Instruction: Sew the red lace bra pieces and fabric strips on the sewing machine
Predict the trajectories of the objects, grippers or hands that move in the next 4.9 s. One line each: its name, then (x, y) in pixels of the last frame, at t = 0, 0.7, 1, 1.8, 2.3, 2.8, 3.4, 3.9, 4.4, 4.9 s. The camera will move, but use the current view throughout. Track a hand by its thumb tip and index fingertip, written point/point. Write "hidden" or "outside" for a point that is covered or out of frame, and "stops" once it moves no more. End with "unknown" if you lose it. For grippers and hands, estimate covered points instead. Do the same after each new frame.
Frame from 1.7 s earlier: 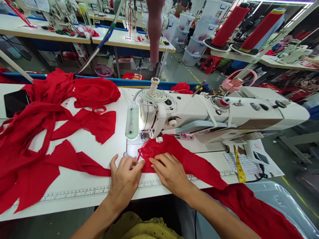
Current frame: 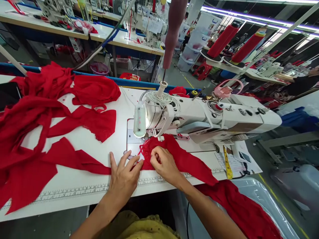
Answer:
red lace bra piece with long band: (167, 149) (167, 148) (167, 149) (170, 149) (166, 153) (161, 153) (162, 149) (157, 152) (158, 151) (154, 153)
small metal thread snips: (181, 137) (181, 137) (181, 137) (181, 137) (179, 136) (168, 150) (153, 160) (164, 148) (146, 162) (162, 142)
left hand: (137, 166)/(143, 161) (137, 165)/(142, 160) (137, 165)/(142, 160) (150, 160)/(152, 159) (144, 158)/(147, 160) (142, 157)/(146, 160) (141, 158)/(145, 159) (132, 157)/(134, 151) (134, 159)/(138, 161) (132, 156)/(131, 155)
right hand: (154, 153)/(152, 158) (152, 158)/(150, 161) (158, 157)/(157, 160) (152, 159)/(153, 164) (184, 140)/(180, 138) (175, 152)/(172, 150) (154, 160)/(161, 162) (169, 152)/(170, 150) (147, 166)/(156, 167) (164, 147)/(168, 147)

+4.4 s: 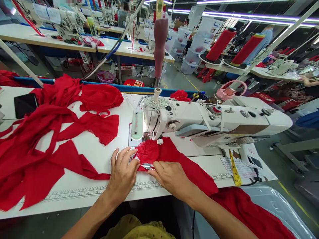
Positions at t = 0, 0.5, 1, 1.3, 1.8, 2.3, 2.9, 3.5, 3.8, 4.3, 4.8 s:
red lace bra piece with long band: (159, 154) (155, 157) (165, 156) (166, 158) (166, 157) (166, 159) (163, 177) (172, 175) (173, 176) (174, 178) (167, 166)
small metal thread snips: (148, 166) (164, 146) (188, 141) stops
left hand: (135, 161)/(139, 164) (133, 159)/(132, 158) (142, 162)/(138, 165) (157, 164)/(145, 160) (158, 164)/(148, 160) (158, 163)/(151, 157) (150, 176)/(151, 177) (160, 164)/(162, 169) (164, 167)/(163, 170) (166, 168)/(163, 170) (153, 158)/(152, 155)
right hand: (148, 170)/(157, 171) (164, 150)/(170, 151) (158, 157)/(157, 159) (166, 152)/(166, 153) (165, 152)/(164, 152) (168, 156)/(165, 152) (157, 163)/(160, 164) (163, 155)/(170, 160) (161, 156)/(164, 157) (161, 162)/(158, 156) (164, 186)/(165, 164)

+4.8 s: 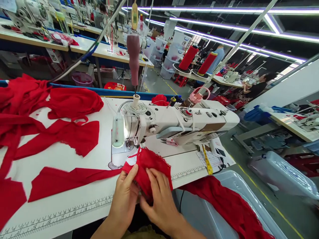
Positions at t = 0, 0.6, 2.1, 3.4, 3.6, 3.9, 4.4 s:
red lace bra piece with long band: (151, 169) (150, 162) (148, 158) (150, 161) stops
left hand: (137, 164)/(136, 161) (133, 201)/(136, 197) (132, 179)/(131, 163) (129, 175)/(130, 165) (131, 178)/(132, 167) (133, 181)/(133, 168) (133, 181)/(133, 168)
right hand: (149, 191)/(150, 168) (156, 170)/(146, 165) (133, 161)/(131, 157) (130, 151)/(131, 156) (129, 152)/(131, 155) (129, 152)/(130, 155) (126, 155)/(130, 155)

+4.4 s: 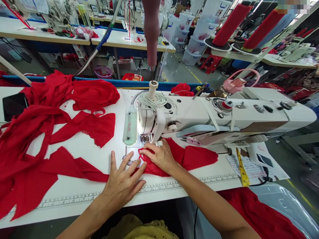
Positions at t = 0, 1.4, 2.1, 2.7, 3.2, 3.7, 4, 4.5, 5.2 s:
red lace bra piece with long band: (167, 158) (181, 151) (184, 152) (188, 152) (188, 153) (187, 152) (184, 155) (177, 165) (175, 163)
red lace bra cup piece: (97, 127) (97, 127) (97, 127) (97, 127) (97, 127) (97, 127) (95, 124) (102, 132) (103, 136)
left hand: (146, 178)/(147, 165) (104, 161)/(108, 158) (134, 159)/(136, 152) (142, 156)/(143, 145) (142, 155)/(144, 146) (141, 156)/(143, 145) (117, 137)/(116, 135) (76, 114)/(78, 120) (103, 149)/(102, 140)
right hand: (141, 149)/(144, 150) (171, 158)/(160, 159) (147, 171)/(146, 169) (150, 161)/(154, 165) (151, 161)/(154, 167) (152, 160)/(155, 168) (151, 167)/(152, 173) (98, 172)/(103, 180) (99, 171)/(97, 177)

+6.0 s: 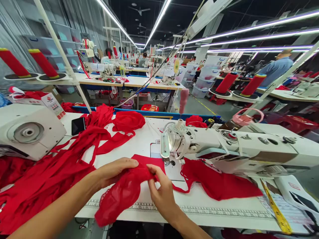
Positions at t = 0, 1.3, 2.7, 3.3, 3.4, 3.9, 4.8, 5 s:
red lace bra piece with long band: (204, 177) (208, 169) (207, 170) (208, 171) (208, 171) (210, 169) (215, 169) (214, 168)
red lace bra cup piece: (122, 191) (144, 196) (148, 189) (148, 190) (149, 188) (149, 186) stops
left hand: (139, 161)/(136, 170) (161, 165)/(159, 168) (159, 172)/(165, 169) (158, 172)/(165, 168) (159, 171)/(166, 167) (159, 169)/(166, 166) (160, 168)/(167, 163) (160, 167)/(166, 162)
right hand: (151, 174)/(147, 164) (166, 184)/(161, 178) (171, 173)/(165, 166) (180, 171)/(169, 165) (180, 173)/(168, 164) (177, 167)/(171, 166) (184, 163)/(177, 163) (182, 163)/(178, 168)

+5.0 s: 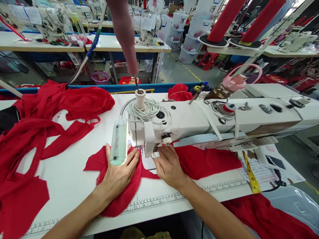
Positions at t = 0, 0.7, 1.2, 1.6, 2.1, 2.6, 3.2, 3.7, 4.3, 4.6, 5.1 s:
red lace bra piece with long band: (194, 161) (188, 161) (188, 162) (188, 161) (188, 162) (186, 161) (186, 159) (168, 215) (164, 206) (158, 207) (158, 207)
red lace bra cup piece: (120, 183) (119, 169) (120, 167) (119, 165) (114, 157) (114, 157) (111, 155) (111, 152) (113, 155) (111, 150) (119, 153)
left hand: (130, 162)/(139, 153) (120, 177)/(131, 171) (131, 168)/(138, 166) (131, 172)/(141, 165) (131, 160)/(139, 155) (127, 165)/(140, 159) (129, 158)/(139, 155) (127, 160)/(139, 158) (131, 161)/(140, 159) (129, 158)/(139, 153) (133, 164)/(141, 162)
right hand: (156, 154)/(152, 159) (146, 181)/(145, 173) (142, 184)/(144, 179) (144, 182)/(144, 179) (141, 181)/(139, 167) (142, 179)/(140, 169) (161, 175)/(166, 158) (158, 178)/(142, 175) (156, 173)/(142, 170) (156, 171)/(139, 165) (154, 175)/(141, 172)

